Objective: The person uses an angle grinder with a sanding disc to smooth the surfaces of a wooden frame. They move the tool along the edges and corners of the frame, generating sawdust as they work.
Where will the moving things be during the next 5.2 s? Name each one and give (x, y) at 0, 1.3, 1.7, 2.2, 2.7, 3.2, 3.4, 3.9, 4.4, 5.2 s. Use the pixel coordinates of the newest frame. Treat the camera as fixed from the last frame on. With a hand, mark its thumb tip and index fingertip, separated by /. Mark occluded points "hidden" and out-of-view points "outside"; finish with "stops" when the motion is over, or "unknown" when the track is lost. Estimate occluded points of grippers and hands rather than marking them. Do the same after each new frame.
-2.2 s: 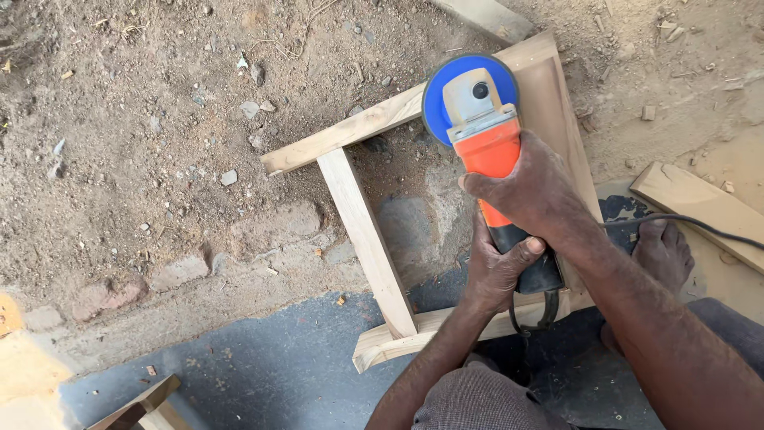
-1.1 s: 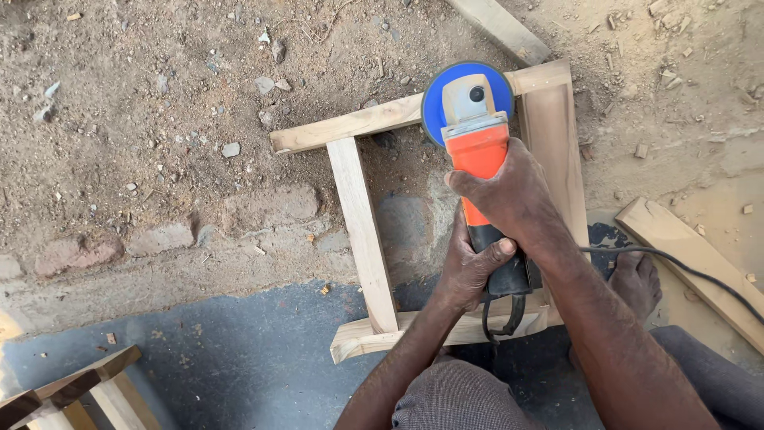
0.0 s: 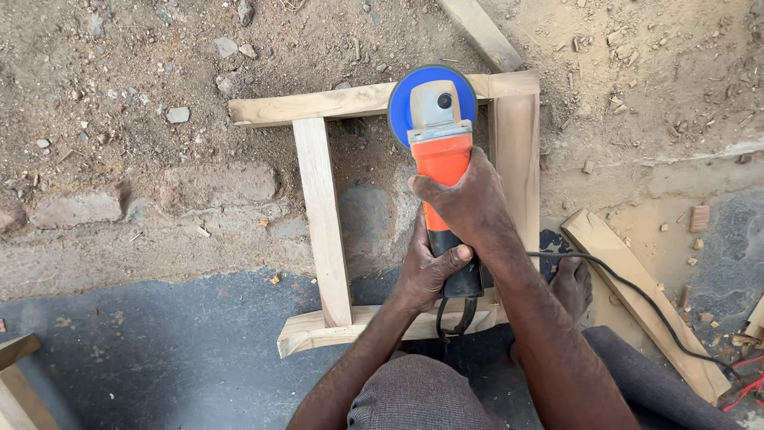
orange angle grinder with blue sanding disc: (443, 161) (421, 166) (478, 167) (415, 185) (446, 164) (447, 155) (448, 155) (415, 161) (451, 145) (438, 145)
left hand: (467, 251)/(445, 196) (443, 254)/(422, 198) (501, 257)/(473, 196) (460, 275)/(417, 214) (473, 252)/(433, 204) (478, 244)/(435, 195) (478, 242)/(436, 192) (453, 247)/(409, 199) (478, 232)/(437, 185) (472, 233)/(427, 181)
right hand: (415, 180)/(447, 158) (391, 186)/(428, 164) (452, 183)/(468, 160) (400, 206)/(407, 177) (436, 180)/(438, 156) (439, 174)/(436, 153) (438, 172)/(435, 153) (402, 181)/(412, 158) (439, 159)/(438, 142) (423, 164)/(425, 148)

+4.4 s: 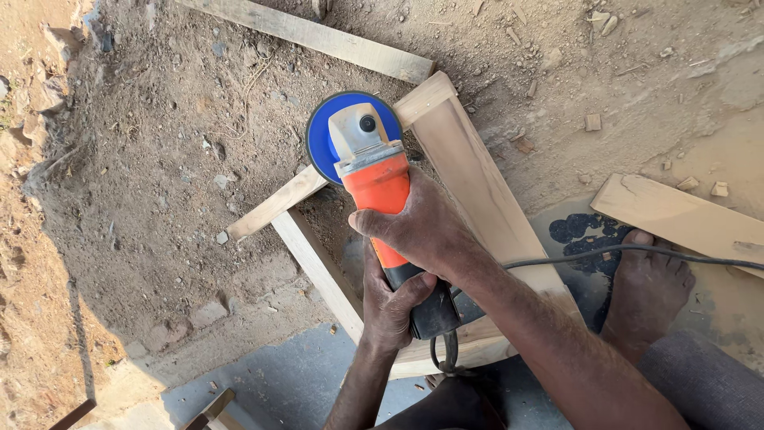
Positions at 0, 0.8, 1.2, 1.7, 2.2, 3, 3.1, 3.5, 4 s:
orange angle grinder with blue sanding disc: (380, 189) (367, 194) (379, 189) (380, 186) (339, 221) (388, 195) (388, 196) (377, 204) (336, 239)
left hand: (432, 277)/(400, 221) (421, 282)/(386, 223) (431, 280)/(400, 222) (435, 273)/(403, 221) (387, 306)/(366, 243) (438, 287)/(405, 229) (439, 287)/(406, 229) (425, 295)/(394, 235) (381, 321)/(363, 255)
right hand: (355, 222)/(371, 187) (345, 231)/(368, 194) (353, 226)/(369, 193) (358, 222)/(373, 191) (320, 255)/(352, 212) (366, 231)/(378, 201) (367, 231)/(377, 202) (354, 240)/(370, 208) (318, 272)/(350, 222)

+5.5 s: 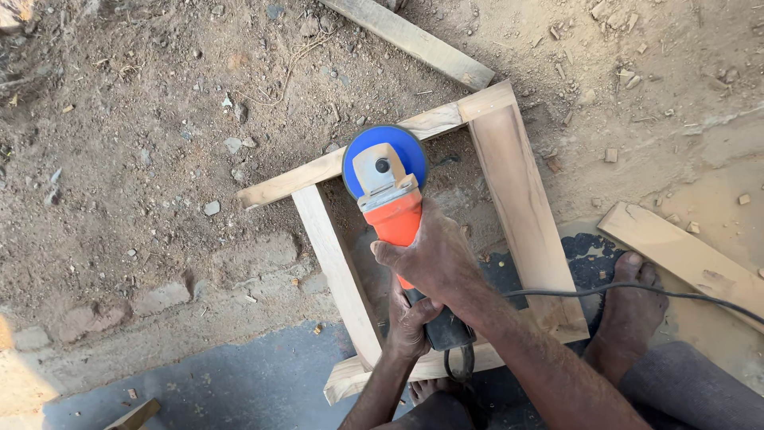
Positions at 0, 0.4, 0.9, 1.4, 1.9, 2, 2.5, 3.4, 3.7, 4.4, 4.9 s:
orange angle grinder with blue sanding disc: (398, 220) (474, 187) (431, 189) (434, 182) (379, 204) (369, 215) (427, 191) (555, 266) (587, 306) (644, 377) (508, 417)
left hand: (437, 303)/(415, 247) (505, 274)/(480, 218) (464, 282)/(436, 223) (459, 272)/(436, 218) (408, 294)/(393, 237) (403, 303)/(387, 244) (449, 283)/(429, 228) (508, 364)/(506, 282) outside outside outside/(486, 396)
right hand: (377, 251)/(411, 206) (447, 213)/(472, 187) (408, 216)/(421, 194) (406, 205)/(417, 183) (354, 234)/(390, 203) (349, 243)/(384, 210) (398, 213)/(414, 189) (497, 299)/(522, 241) outside (614, 405)/(613, 348) outside/(491, 396)

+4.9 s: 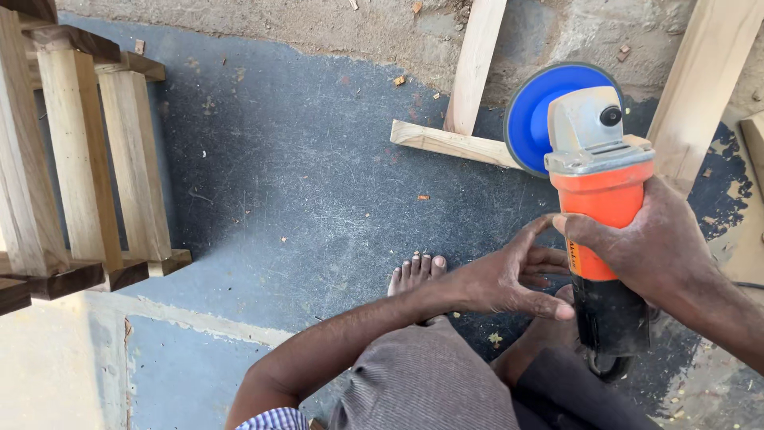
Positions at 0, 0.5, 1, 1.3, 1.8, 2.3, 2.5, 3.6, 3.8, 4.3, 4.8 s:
orange angle grinder with blue sanding disc: (602, 201) (450, 204) (460, 205) (461, 205) (460, 199) (459, 202) (454, 202) (447, 212) (449, 213) (450, 209) (443, 208)
left hand: (559, 306)/(544, 215) (464, 283)/(450, 225) (474, 285)/(459, 222) (479, 285)/(457, 224) (473, 277)/(460, 221) (473, 279)/(458, 224) (469, 282)/(453, 225) (465, 289)/(447, 235) (465, 289)/(451, 237) (465, 287)/(452, 238) (460, 283)/(450, 235)
right hand: (561, 225)/(581, 189) (422, 218)/(445, 188) (431, 218)/(454, 190) (431, 220)/(457, 195) (428, 215)/(459, 188) (428, 218)/(462, 192) (424, 218)/(451, 188) (419, 225)/(446, 197) (420, 227)/(446, 199) (421, 224)/(452, 198) (415, 224)/(450, 199)

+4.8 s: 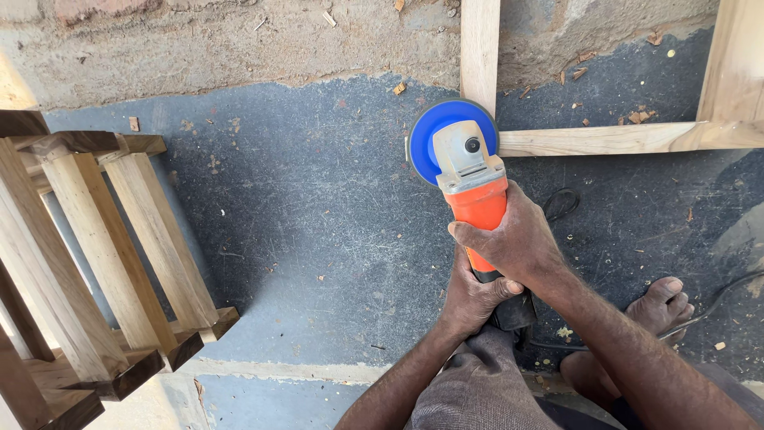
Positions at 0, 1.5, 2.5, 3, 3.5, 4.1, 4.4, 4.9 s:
orange angle grinder with blue sanding disc: (480, 205) (475, 208) (477, 220) (474, 221) (471, 213) (472, 213) (469, 209) (495, 215)
left hand: (520, 288)/(492, 230) (514, 291)/(482, 232) (514, 304)/(490, 249) (513, 306)/(492, 250) (509, 298)/(479, 242) (510, 296)/(481, 238) (508, 293)/(483, 235) (526, 304)/(503, 251)
right hand: (453, 232)/(484, 193) (451, 235)/(482, 197) (452, 245)/(485, 207) (451, 247)/(484, 207) (448, 240)/(482, 202) (449, 239)/(481, 202) (447, 236)/(479, 198) (469, 239)/(512, 206)

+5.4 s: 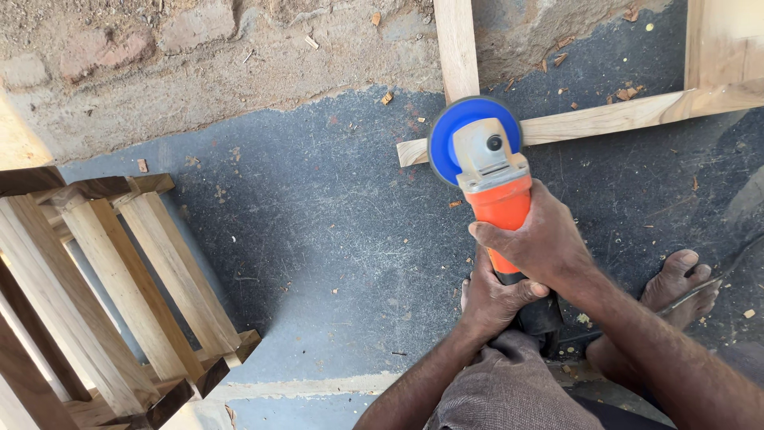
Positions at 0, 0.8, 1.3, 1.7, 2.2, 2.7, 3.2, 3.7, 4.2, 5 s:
orange angle grinder with blue sanding disc: (500, 204) (472, 205) (488, 207) (520, 207) (515, 205) (485, 206) (487, 207) (524, 207) (491, 206) (569, 213)
left hand: (548, 292)/(509, 237) (518, 285)/(490, 229) (527, 288)/(503, 237) (567, 301)/(519, 250) (558, 292)/(525, 223) (530, 282)/(497, 224) (531, 285)/(503, 231) (566, 297)/(530, 242) (531, 288)/(509, 230) (595, 313)/(570, 257)
right hand: (476, 231)/(507, 193) (452, 235)/(481, 194) (466, 235)/(501, 197) (494, 234)/(539, 197) (488, 230)/(517, 190) (462, 233)/(487, 193) (465, 234)/(497, 194) (496, 234)/(536, 198) (471, 235)/(506, 196) (539, 236)/(588, 207)

